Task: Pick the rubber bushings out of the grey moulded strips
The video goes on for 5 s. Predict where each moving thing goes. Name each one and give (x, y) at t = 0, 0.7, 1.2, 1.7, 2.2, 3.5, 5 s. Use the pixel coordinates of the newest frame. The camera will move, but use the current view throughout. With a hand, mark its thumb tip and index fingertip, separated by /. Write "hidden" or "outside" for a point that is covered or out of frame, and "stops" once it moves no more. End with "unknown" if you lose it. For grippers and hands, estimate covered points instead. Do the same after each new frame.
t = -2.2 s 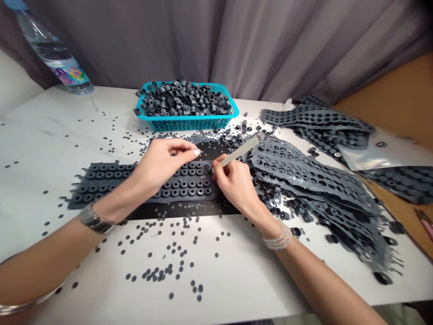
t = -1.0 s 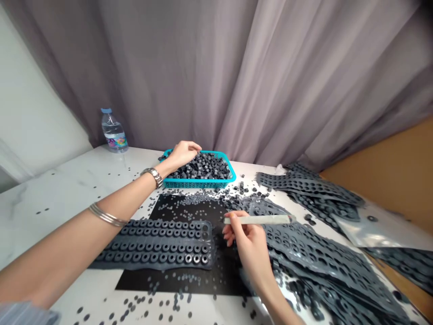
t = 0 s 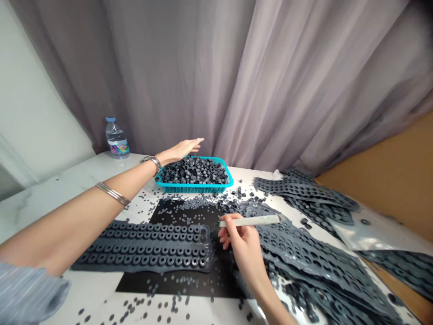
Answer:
white-handled craft knife: (250, 221) (230, 214) (227, 215) (227, 214) (244, 215) (228, 219) (226, 215)
left hand: (200, 141)/(204, 139) (198, 231)/(205, 230) (199, 228)/(198, 235) (195, 217)/(195, 217) (192, 211)/(194, 209) (196, 223)/(196, 221) (195, 228)/(198, 223)
right hand: (224, 214)/(220, 222) (208, 218)/(204, 227) (207, 220)/(203, 230) (206, 220)/(202, 227) (219, 212)/(214, 220) (208, 225)/(204, 236) (203, 219)/(201, 230)

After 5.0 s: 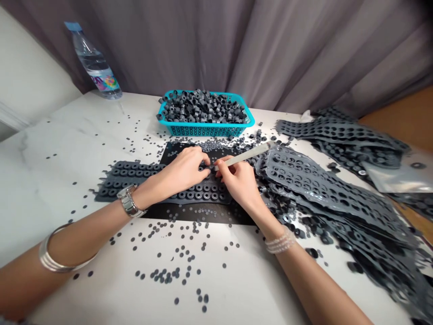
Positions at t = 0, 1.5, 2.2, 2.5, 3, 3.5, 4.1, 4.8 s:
white-handled craft knife: (246, 155) (265, 154) (246, 159) (243, 158) (253, 156) (265, 154) (240, 152) (239, 152)
handful of dark rubber bushings: hidden (196, 157) (188, 160) (185, 161) (180, 163) (181, 163) (181, 156) (181, 146)
left hand: (209, 169)/(211, 165) (200, 147)/(205, 146) (208, 176)/(213, 168) (210, 176)/(212, 178) (190, 152)/(189, 150) (191, 153)/(201, 151) (207, 166)/(209, 164) (199, 140)/(195, 142)
right hand: (218, 160)/(216, 171) (233, 153)/(227, 162) (221, 165)/(217, 173) (219, 166)/(215, 176) (225, 160)/(220, 168) (232, 154)/(225, 162) (215, 157)/(212, 167) (216, 157)/(211, 165)

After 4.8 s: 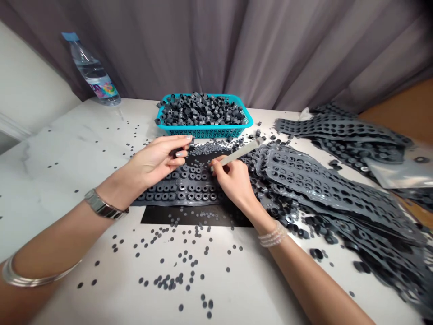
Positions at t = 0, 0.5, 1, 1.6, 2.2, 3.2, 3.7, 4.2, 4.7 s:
white-handled craft knife: (238, 153) (264, 152) (267, 154) (267, 153) (248, 153) (236, 154) (252, 153) (260, 150) (240, 152)
handful of dark rubber bushings: (180, 150) (193, 157) hidden hidden hidden hidden hidden hidden hidden
handful of dark rubber bushings: hidden hidden hidden hidden hidden hidden (201, 163) (199, 163) (193, 161)
left hand: (198, 143)/(193, 146) (198, 150)/(201, 148) (215, 76)/(218, 78) (217, 84)/(216, 93) (205, 165)/(202, 167) (208, 176)/(211, 179) (197, 160)/(201, 155) (195, 162)/(199, 156) (200, 151)/(195, 154)
right hand: (215, 159)/(211, 167) (234, 152)/(228, 159) (240, 149)/(232, 159) (242, 148)/(232, 160) (222, 158)/(216, 167) (216, 166)/(211, 175) (224, 158)/(219, 168) (229, 153)/(224, 161) (214, 161)/(211, 170)

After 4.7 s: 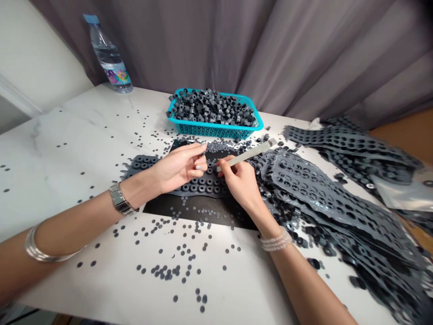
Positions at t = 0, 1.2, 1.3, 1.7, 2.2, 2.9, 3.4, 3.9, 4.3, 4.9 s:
white-handled craft knife: (248, 154) (255, 154) (264, 152) (269, 154) (247, 148) (240, 146) (257, 149) (268, 148) (254, 151) (256, 152)
handful of dark rubber bushings: (201, 157) (190, 155) (190, 157) (201, 158) (206, 161) (199, 159) (194, 158) (201, 159) (203, 161) (205, 163)
left hand: (209, 148)/(204, 151) (201, 147)/(199, 146) (203, 149)/(203, 145) (204, 153)/(208, 150) (213, 164)/(216, 160) (212, 165)/(214, 169) (207, 150)/(207, 148) (207, 151)/(212, 149) (205, 152)/(217, 151) (211, 157)/(220, 153)
right hand: (221, 160)/(217, 169) (226, 156)/(220, 165) (235, 152)/(227, 160) (239, 151)/(232, 158) (223, 153)/(218, 161) (219, 155)/(214, 163) (232, 151)/(226, 159) (238, 150)/(231, 158) (226, 156)/(221, 165) (225, 156)/(220, 165)

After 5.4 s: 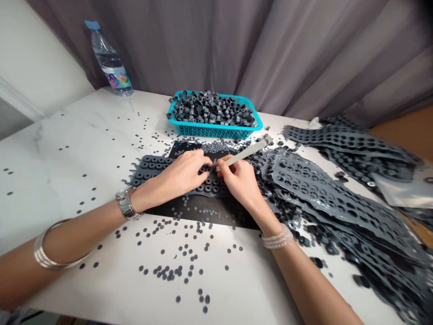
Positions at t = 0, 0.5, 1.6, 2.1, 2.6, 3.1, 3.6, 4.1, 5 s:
white-handled craft knife: (246, 152) (240, 152) (265, 152) (262, 152) (242, 192) (244, 189) (282, 164) (324, 159) (245, 155)
handful of dark rubber bushings: (205, 168) (197, 158) (199, 162) (197, 159) (198, 164) (198, 166) (193, 161) hidden hidden
single dark rubber bushing: hidden hidden (210, 152) (215, 151) (221, 149) (221, 153) hidden hidden hidden
left hand: (210, 173)/(216, 169) (208, 161)/(209, 164) (208, 148)/(210, 151) (202, 156)/(204, 149) (217, 148)/(219, 146) (220, 147)/(223, 152) (210, 151)/(213, 144) (204, 155)/(210, 152) unknown
right hand: (220, 160)/(216, 171) (217, 161)/(214, 170) (234, 152)/(228, 160) (233, 152)/(225, 160) (231, 152)/(225, 154) (225, 157)/(224, 155) (279, 148)/(272, 148) (299, 128)/(272, 139) (219, 155)/(221, 165)

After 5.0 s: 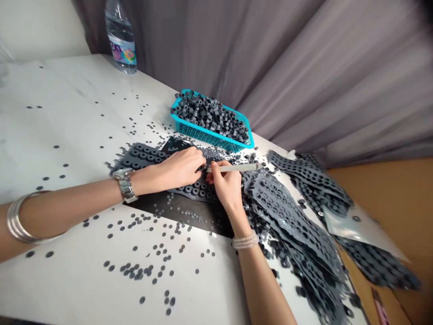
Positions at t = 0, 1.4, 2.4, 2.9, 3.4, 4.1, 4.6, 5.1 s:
white-handled craft knife: (235, 168) (243, 169) (227, 166) (249, 170) (244, 170) (313, 191) (303, 190) (259, 171)
handful of dark rubber bushings: hidden (191, 157) (185, 157) (182, 157) (189, 159) hidden hidden hidden
right hand: (212, 161)/(211, 171) (220, 160)/(217, 169) (206, 166)/(204, 177) (224, 159)/(218, 169) (222, 160)/(217, 171) (296, 162)/(284, 166) (284, 161)/(272, 165) (239, 158)/(231, 168)

